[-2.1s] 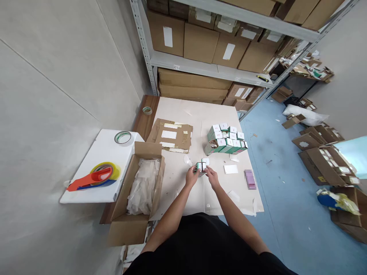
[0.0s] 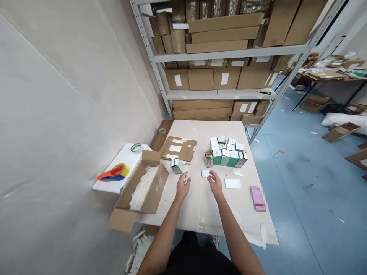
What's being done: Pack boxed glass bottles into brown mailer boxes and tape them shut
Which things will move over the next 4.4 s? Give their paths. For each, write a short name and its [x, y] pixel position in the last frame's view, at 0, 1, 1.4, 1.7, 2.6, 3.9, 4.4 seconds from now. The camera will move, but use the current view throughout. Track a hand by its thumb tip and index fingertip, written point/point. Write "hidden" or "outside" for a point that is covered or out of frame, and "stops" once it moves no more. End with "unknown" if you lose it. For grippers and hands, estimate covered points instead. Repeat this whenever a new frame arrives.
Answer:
orange and blue tape dispenser: [114, 173] [114, 173] [115, 177] [116, 177] [190, 179] [234, 207] [234, 207]
left hand: [190, 178]/[189, 172] [130, 191]/[130, 184] [100, 203]/[101, 197] [95, 207]/[97, 202] [152, 176]/[153, 172] [202, 178]/[199, 170] [169, 167]/[167, 161]
right hand: [208, 177]/[210, 171] [148, 185]/[151, 177] [114, 187]/[110, 180] [115, 183]/[112, 180] [189, 186]/[190, 185] [228, 188]/[232, 180] [193, 166]/[195, 158]

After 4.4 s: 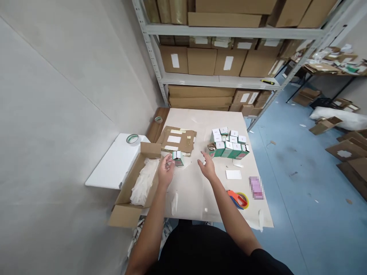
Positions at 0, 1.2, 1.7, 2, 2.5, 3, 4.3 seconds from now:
small brown mailer box: [175, 140] [176, 140] [176, 139] [178, 127] [190, 128] [203, 166] [202, 188]
left hand: [175, 161]/[171, 154] [167, 142]/[166, 140] [165, 138]/[165, 138] [162, 127]/[163, 127] [166, 128]/[169, 123] [186, 162]/[182, 154] [192, 188]/[185, 179]
right hand: [200, 160]/[200, 151] [183, 149]/[182, 146] unknown

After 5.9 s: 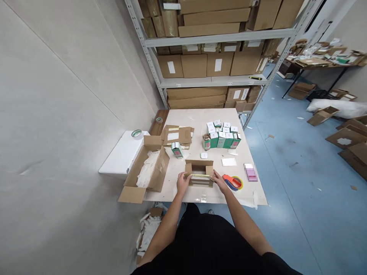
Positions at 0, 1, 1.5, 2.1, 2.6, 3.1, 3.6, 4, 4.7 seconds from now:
orange and blue tape dispenser: [232, 183] [232, 183] [232, 183] [228, 182] [240, 177] [223, 167] [211, 172] [211, 172] [208, 173]
small brown mailer box: [200, 173] [201, 174] [201, 173] [200, 172] [200, 172] [205, 176] [204, 178] stops
left hand: [190, 175]/[188, 173] [191, 174]/[190, 168] [198, 175]/[194, 168] [203, 176]/[195, 167] [202, 176]/[195, 167] [202, 178]/[200, 169] [201, 179]/[200, 170] [202, 176]/[200, 162] [202, 173]/[202, 170]
right hand: [211, 176]/[212, 169] [212, 177]/[211, 170] [213, 173]/[217, 163] [229, 187]/[230, 183] [238, 179]/[239, 177] [223, 171]/[225, 172] [212, 178]/[213, 176] stops

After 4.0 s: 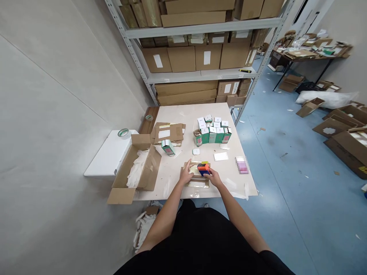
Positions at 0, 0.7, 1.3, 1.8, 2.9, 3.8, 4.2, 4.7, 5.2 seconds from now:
orange and blue tape dispenser: [204, 168] [201, 169] [200, 169] [196, 167] [193, 166] [197, 168] [215, 168] [224, 170] [218, 171]
left hand: [193, 173]/[191, 159] [192, 170]/[192, 167] [177, 162]/[178, 163] [180, 165]/[180, 168] [185, 168]/[183, 167] [189, 176]/[188, 163] stops
right hand: [204, 174]/[204, 172] [202, 175]/[203, 173] [202, 172]/[200, 167] [197, 167]/[197, 163] [194, 166]/[194, 163] [198, 169]/[202, 166] [214, 168]/[220, 167] [222, 170]/[229, 170] [214, 169]/[218, 169]

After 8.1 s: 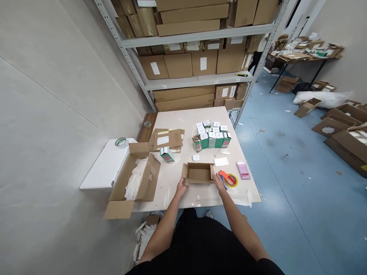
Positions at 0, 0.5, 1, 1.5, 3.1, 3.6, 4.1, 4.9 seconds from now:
small brown mailer box: [199, 173] [197, 174] [202, 174] [187, 181] [154, 208] [156, 209] [156, 205] [182, 177]
wad of white packing material: hidden hidden hidden hidden [149, 178] [149, 183] [160, 181] [181, 179]
left hand: [189, 185]/[187, 176] [195, 184]/[192, 174] [196, 184]/[195, 184] [184, 194]/[182, 194] [157, 223]/[155, 224] [158, 224]/[157, 226] [160, 219]/[158, 219] [181, 193]/[180, 192]
right hand: [214, 174]/[214, 173] [205, 179]/[202, 175] [209, 186]/[212, 173] unknown

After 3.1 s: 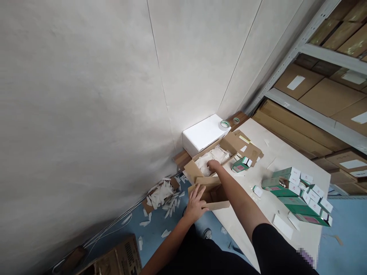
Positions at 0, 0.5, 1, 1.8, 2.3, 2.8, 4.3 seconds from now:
green and white bottle carton: [242, 164] [242, 164] [242, 164] [242, 164] [242, 164] [242, 164] [249, 159]
small brown mailer box: [211, 194] [211, 196] [215, 195] [258, 204] [273, 213] [261, 207] [261, 207]
wad of white packing material: [211, 161] [209, 165] [221, 176] [249, 201] [264, 205] [260, 206] [260, 206]
left hand: [207, 208]/[206, 208] [207, 210]/[206, 211] [211, 209]/[211, 208] [245, 214]/[245, 212] [253, 210]/[256, 209] [243, 179]/[246, 175] [248, 159]/[244, 147]
right hand: [208, 167]/[207, 166] [206, 176]/[206, 172] unknown

